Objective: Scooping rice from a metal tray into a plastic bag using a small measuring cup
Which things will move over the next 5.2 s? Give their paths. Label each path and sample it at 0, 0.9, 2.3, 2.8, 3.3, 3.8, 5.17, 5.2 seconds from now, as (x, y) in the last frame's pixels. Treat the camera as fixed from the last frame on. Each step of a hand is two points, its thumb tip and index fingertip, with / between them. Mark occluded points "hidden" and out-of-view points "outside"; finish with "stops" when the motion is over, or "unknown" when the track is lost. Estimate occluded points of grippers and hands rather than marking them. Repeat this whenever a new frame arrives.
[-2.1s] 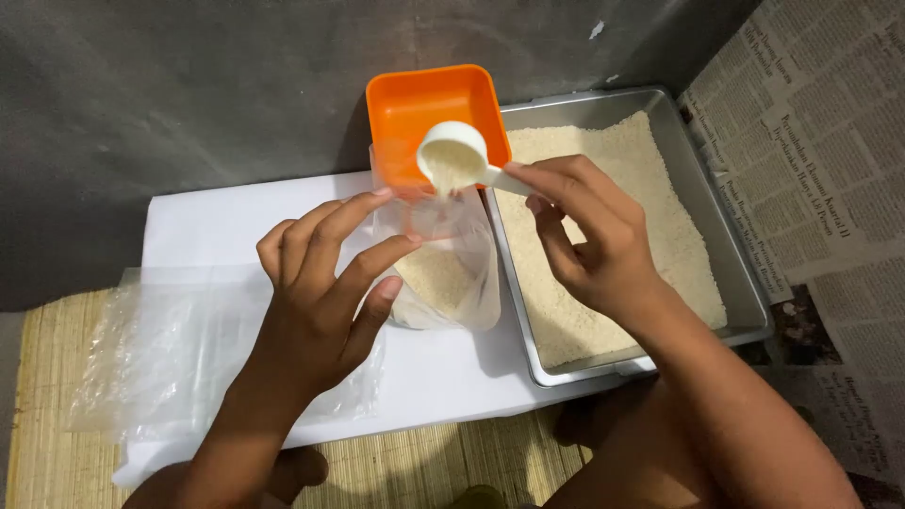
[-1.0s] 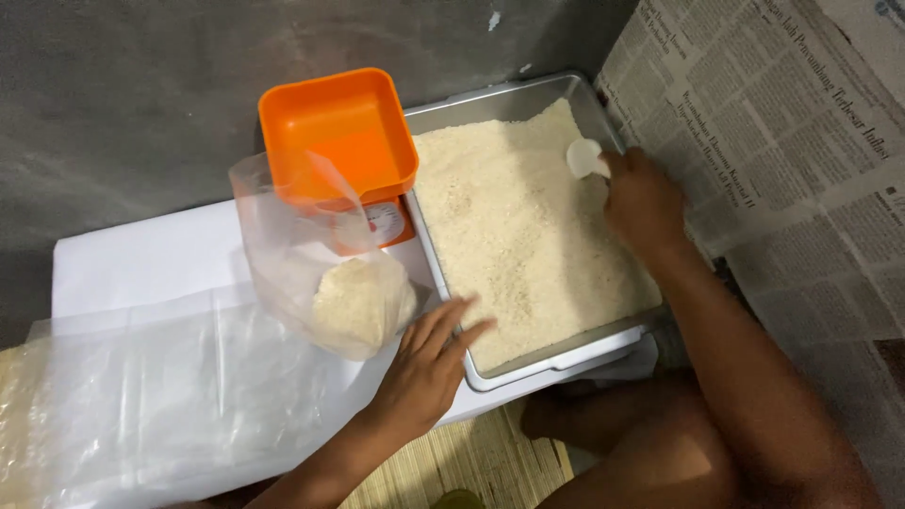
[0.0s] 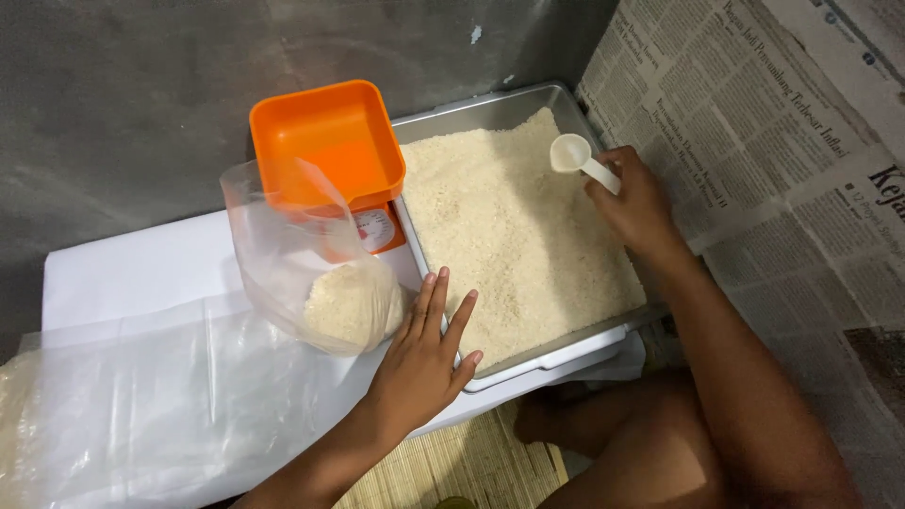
small white measuring scoop: (573, 154) (395, 185) (296, 197) (295, 212) (322, 224) (450, 123) (528, 180) (528, 181)
left hand: (478, 352)/(469, 292) (511, 461)/(494, 450) (237, 310)/(217, 205) (246, 335)/(231, 226) (250, 336)/(193, 204) (492, 424)/(532, 436) (472, 335)/(458, 267) (472, 334)/(458, 267)
right hand: (593, 190)/(602, 161) (437, 199)/(437, 172) (366, 212)/(345, 200) (366, 215)/(334, 210) (390, 210)/(373, 211) (468, 153)/(477, 126) (545, 193)/(539, 165) (548, 192)/(543, 164)

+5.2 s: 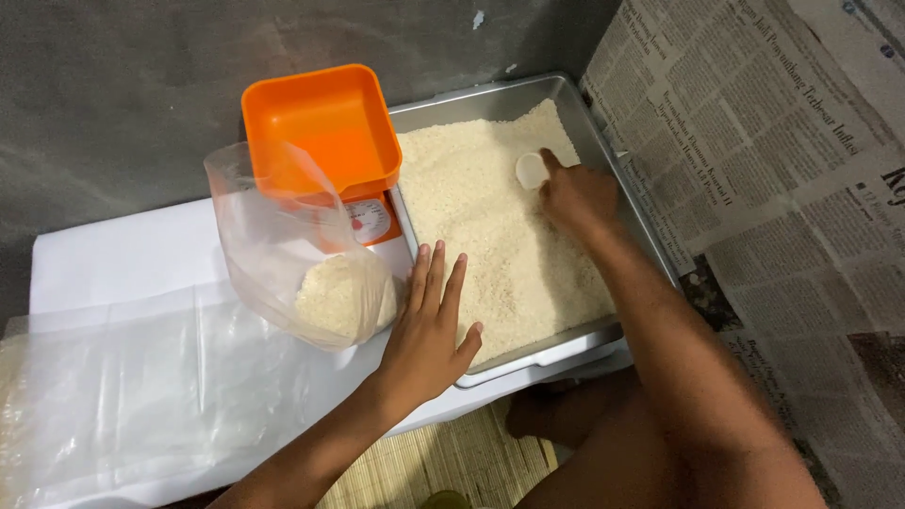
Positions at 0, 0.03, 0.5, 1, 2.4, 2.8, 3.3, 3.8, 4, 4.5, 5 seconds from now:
small white measuring scoop: (532, 171) (533, 172) (509, 197) (535, 180) (504, 174) (475, 155) (360, 91) (231, 141) (220, 135) (224, 137) (342, 137)
left hand: (475, 325)/(462, 256) (475, 324)/(463, 256) (476, 322)/(464, 255) (476, 322)/(467, 256) outside (316, 345)/(326, 325) (213, 359)/(219, 242) (237, 357)/(241, 251) (244, 353)/(248, 253) (244, 346)/(247, 253) (422, 454)/(440, 459)
right hand: (549, 185)/(543, 156) (552, 184)/(548, 156) (531, 210)/(524, 190) (540, 189)/(550, 182) (516, 153)/(539, 190) (491, 144)/(517, 171) (384, 64)/(438, 128) (257, 116)/(289, 118) (245, 116)/(276, 113) (256, 138)/(286, 138) (359, 139)/(387, 140)

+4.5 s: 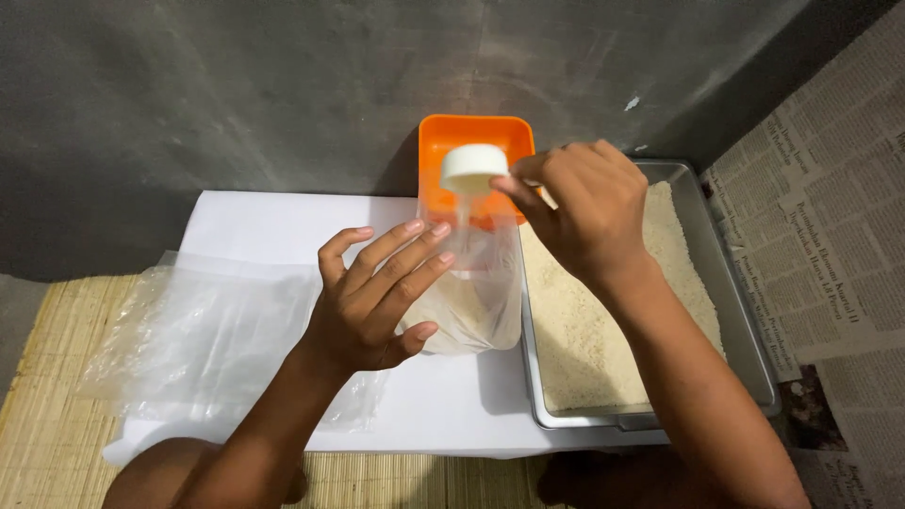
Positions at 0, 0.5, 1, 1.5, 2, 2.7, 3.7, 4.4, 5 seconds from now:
small white measuring scoop: (475, 167) (551, 188) (639, 214) (594, 251) (613, 239) (627, 188) (542, 162) (481, 179) (483, 188)
left hand: (439, 331)/(453, 257) (536, 477)/(553, 488) (573, 445)/(568, 447) (575, 379)/(594, 311) (574, 380)/(597, 319) (587, 389)/(595, 330) (497, 280)/(490, 199) (460, 263)/(451, 173) (460, 269)/(455, 175)
right hand: (502, 174)/(518, 179) (566, 192)/(587, 199) (648, 219)/(663, 214) (608, 262)/(606, 241) (629, 237)/(625, 227) (636, 174)/(641, 201) (509, 196)/(557, 146) (444, 232)/(483, 150) (491, 215)/(487, 147)

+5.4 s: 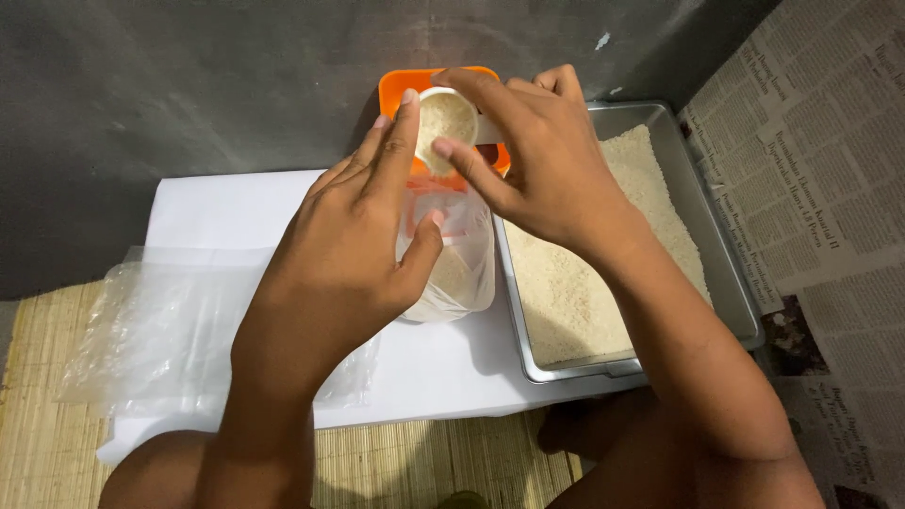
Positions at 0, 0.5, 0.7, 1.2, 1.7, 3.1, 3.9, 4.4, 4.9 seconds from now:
small white measuring scoop: (447, 127) (450, 125) (446, 125) (448, 122) (440, 118) (617, 213) (639, 205) (626, 209) (622, 148)
left hand: (425, 225)/(408, 111) (429, 229)/(408, 107) (424, 234)/(404, 109) (426, 236)/(405, 108) (419, 230)/(400, 100) (574, 328)/(604, 270) (556, 321)/(568, 271) (557, 318)/(566, 274) (592, 341)/(616, 304)
right hand: (443, 152)/(444, 78) (444, 146)/(444, 81) (437, 159)/(439, 81) (437, 153)/(437, 78) (450, 166)/(430, 69) (634, 198)/(619, 186) (653, 211)/(643, 192) (648, 206)/(637, 226) (641, 174)/(652, 145)

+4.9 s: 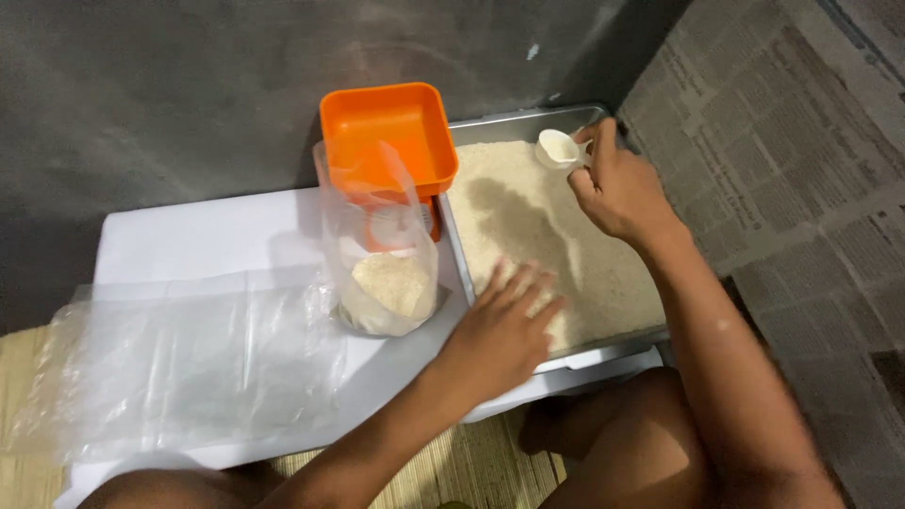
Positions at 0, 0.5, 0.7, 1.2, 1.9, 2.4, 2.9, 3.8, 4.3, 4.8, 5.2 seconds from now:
small white measuring scoop: (557, 148) (481, 127) (434, 137) (387, 164) (369, 167) (436, 108) (575, 58) (602, 174) (539, 203) (551, 191) (551, 186)
left hand: (546, 336)/(564, 298) (391, 337)/(391, 354) (270, 290)/(288, 276) (328, 323)/(328, 258) (362, 326)/(350, 258) (385, 414)/(397, 374) (455, 395)/(484, 360) (452, 379)/(481, 325) (454, 374)/(479, 321) stops
right hand: (577, 172)/(585, 144) (528, 189)/(514, 138) (484, 212)/(464, 147) (447, 229)/(428, 174) (456, 222)/(424, 183) (491, 187)/(490, 175) (603, 139)/(590, 141) (622, 216)/(623, 206) (579, 234)/(565, 229) (597, 221)/(587, 231) (589, 218)/(582, 229)

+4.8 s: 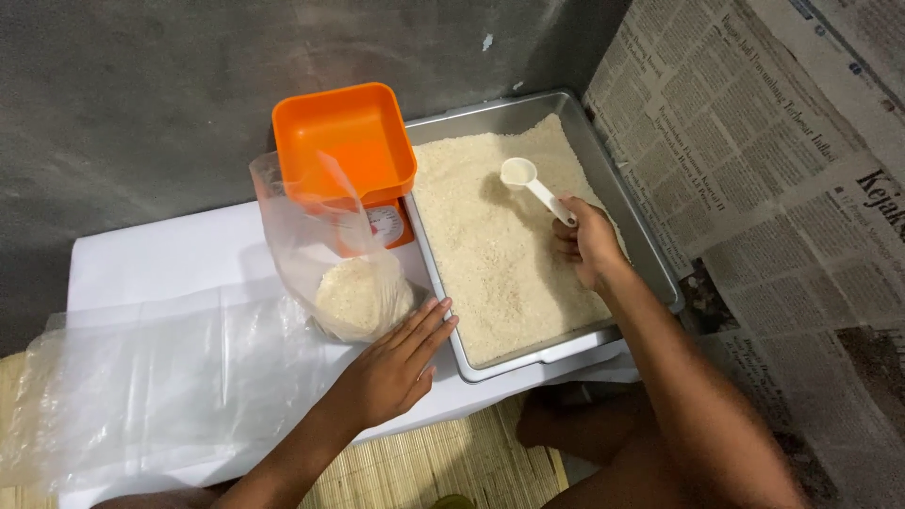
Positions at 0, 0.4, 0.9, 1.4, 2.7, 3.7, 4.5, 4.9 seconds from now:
small white measuring scoop: (519, 174) (518, 169) (518, 176) (515, 176) (334, 160) (325, 171) stops
left hand: (428, 370)/(451, 318) (433, 371)/(452, 316) (431, 374)/(450, 317) (425, 373)/(450, 315) (383, 342)/(396, 302) (366, 317)/(385, 290) (354, 309)/(364, 290) (357, 313)/(348, 287)
right hand: (569, 202)/(559, 213) (560, 200)/(554, 211) (559, 197)/(556, 215) (570, 192)/(563, 213) (434, 214)/(410, 204) (426, 219)/(404, 204) stops

